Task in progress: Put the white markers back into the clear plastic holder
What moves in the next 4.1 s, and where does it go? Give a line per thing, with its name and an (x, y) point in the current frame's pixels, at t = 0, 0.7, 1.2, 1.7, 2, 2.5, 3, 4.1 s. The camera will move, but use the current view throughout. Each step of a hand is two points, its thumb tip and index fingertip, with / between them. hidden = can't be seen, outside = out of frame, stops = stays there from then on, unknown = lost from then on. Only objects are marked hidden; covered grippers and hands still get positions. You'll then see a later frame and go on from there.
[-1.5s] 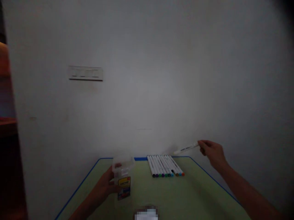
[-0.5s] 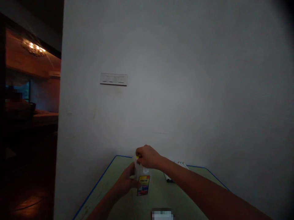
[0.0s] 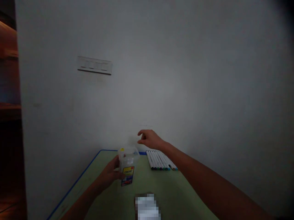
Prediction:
white marker with black cap: (149, 159) (148, 159) (155, 131) (128, 150) (128, 150) (132, 157) (132, 159) (133, 156)
right hand: (138, 143)/(138, 138) (150, 166)/(151, 164) (163, 121)/(163, 123) (131, 138)/(130, 139) (130, 141)/(129, 141) (133, 147)/(133, 147) (133, 153)/(133, 149) (154, 168)/(154, 165)

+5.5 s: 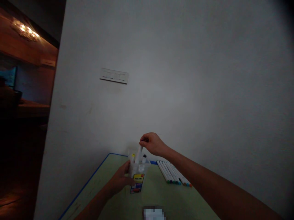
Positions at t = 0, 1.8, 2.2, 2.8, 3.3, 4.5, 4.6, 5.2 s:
white marker with purple cap: (138, 156) (132, 176) stops
white marker with green cap: (163, 172) hidden (167, 163) (151, 149) (145, 175) (144, 178) stops
white marker with dark violet cap: (165, 172) (165, 172) (165, 172) (165, 172) (165, 172) (163, 169) (164, 167) (150, 142)

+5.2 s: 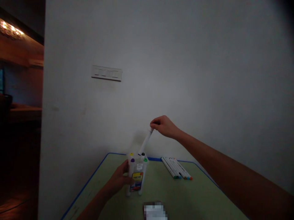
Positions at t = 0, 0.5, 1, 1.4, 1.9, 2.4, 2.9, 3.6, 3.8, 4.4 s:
white marker with dark violet cap: (146, 141) (136, 160) (135, 164) stops
right hand: (151, 126)/(150, 129) (137, 151)/(135, 150) (134, 158)/(134, 155) (135, 157)/(134, 156) (136, 158)/(134, 154) stops

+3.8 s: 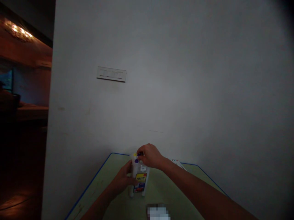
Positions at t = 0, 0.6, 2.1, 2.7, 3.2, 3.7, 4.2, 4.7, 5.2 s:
white marker with dark violet cap: (139, 164) (139, 164) (140, 158) stops
white marker with teal-green cap: hidden hidden (172, 166) (161, 139) (148, 150) (144, 160) stops
right hand: (139, 158)/(137, 156) (138, 158)/(138, 154) (177, 169)/(179, 169) (172, 128)/(173, 130) (151, 138)/(151, 138) (143, 152)/(141, 150) (142, 158)/(141, 154) (144, 157)/(142, 152) (141, 157)/(140, 154)

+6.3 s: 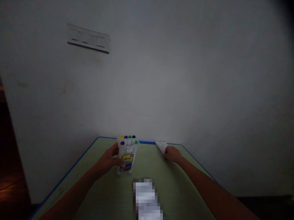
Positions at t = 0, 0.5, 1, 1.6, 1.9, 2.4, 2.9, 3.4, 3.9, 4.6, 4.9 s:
white marker with sky-blue cap: (162, 147) (162, 149) (164, 147) hidden hidden (141, 113) (123, 131) (121, 139) stops
right hand: (165, 154)/(166, 154) (169, 154)/(170, 153) (170, 150)/(172, 152) (214, 126)/(211, 131) (192, 117)/(191, 120) (147, 117)/(147, 119) (122, 128)/(121, 129) (120, 139)/(119, 141) (123, 138)/(121, 142) (175, 139)/(173, 143) (180, 155)/(177, 155)

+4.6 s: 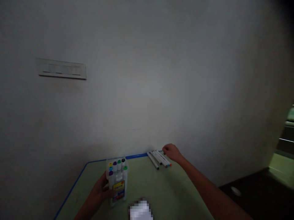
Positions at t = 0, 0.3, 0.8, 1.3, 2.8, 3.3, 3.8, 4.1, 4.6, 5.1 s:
white marker with turquoise cap: (162, 158) (162, 158) (162, 158) (164, 157) hidden outside outside outside (151, 188) (133, 153)
right hand: (164, 150)/(163, 154) (172, 163)/(170, 163) (167, 165)/(168, 164) (171, 159)/(172, 160) unknown

